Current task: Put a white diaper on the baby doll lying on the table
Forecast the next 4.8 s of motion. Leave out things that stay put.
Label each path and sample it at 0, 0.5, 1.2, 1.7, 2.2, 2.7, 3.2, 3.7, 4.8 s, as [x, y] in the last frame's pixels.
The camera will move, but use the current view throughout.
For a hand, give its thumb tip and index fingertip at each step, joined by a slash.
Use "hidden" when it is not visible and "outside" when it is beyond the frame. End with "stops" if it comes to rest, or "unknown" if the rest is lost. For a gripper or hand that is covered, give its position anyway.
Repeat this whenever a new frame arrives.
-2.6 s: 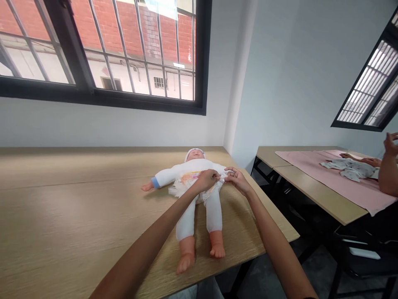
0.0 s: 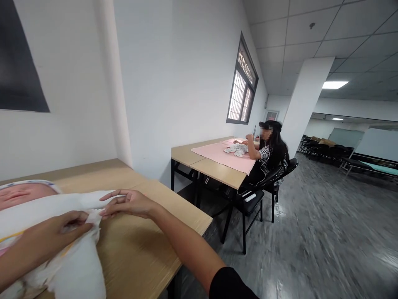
white diaper with colorful print: hidden hidden outside [2, 277] [4, 276] outside outside outside [31, 267]

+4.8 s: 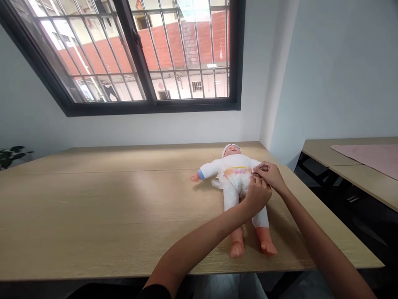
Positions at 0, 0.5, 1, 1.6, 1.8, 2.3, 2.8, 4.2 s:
white diaper with colorful print: [239, 179] [234, 178] stops
left hand: [264, 186]/[262, 183] [265, 188]/[261, 186] [268, 187]/[256, 174] stops
right hand: [251, 168]/[255, 170] [263, 156]/[260, 165] [278, 166]/[273, 172] [277, 173]/[274, 171] [277, 171]/[275, 169] [275, 166]/[274, 170] stops

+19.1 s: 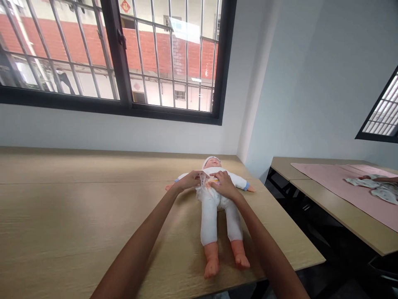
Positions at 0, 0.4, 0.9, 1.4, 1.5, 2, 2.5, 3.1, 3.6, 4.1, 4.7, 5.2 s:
left hand: [204, 183]/[206, 181] [210, 181]/[208, 176] [200, 184]/[198, 183] unknown
right hand: [211, 182]/[210, 177] [213, 178]/[213, 178] [210, 181]/[208, 183] [207, 184]/[207, 182] [207, 184]/[207, 181] [201, 194]/[202, 186] [212, 183]/[214, 167] [240, 179]/[239, 181] [239, 178]/[239, 181] unknown

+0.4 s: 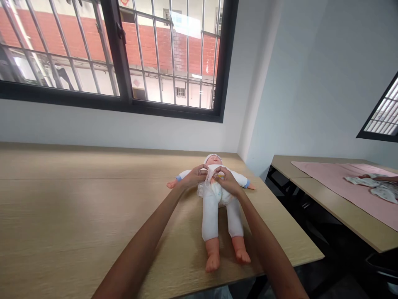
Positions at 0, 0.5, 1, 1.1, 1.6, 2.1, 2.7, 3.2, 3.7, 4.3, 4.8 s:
left hand: [211, 179]/[209, 174] [201, 182]/[199, 180] unknown
right hand: [214, 176]/[214, 176] [211, 179]/[209, 181] [208, 181]/[208, 180] [208, 181]/[208, 179] [201, 191]/[203, 184] [213, 181]/[215, 166] [241, 178]/[240, 179] [240, 177]/[240, 179] unknown

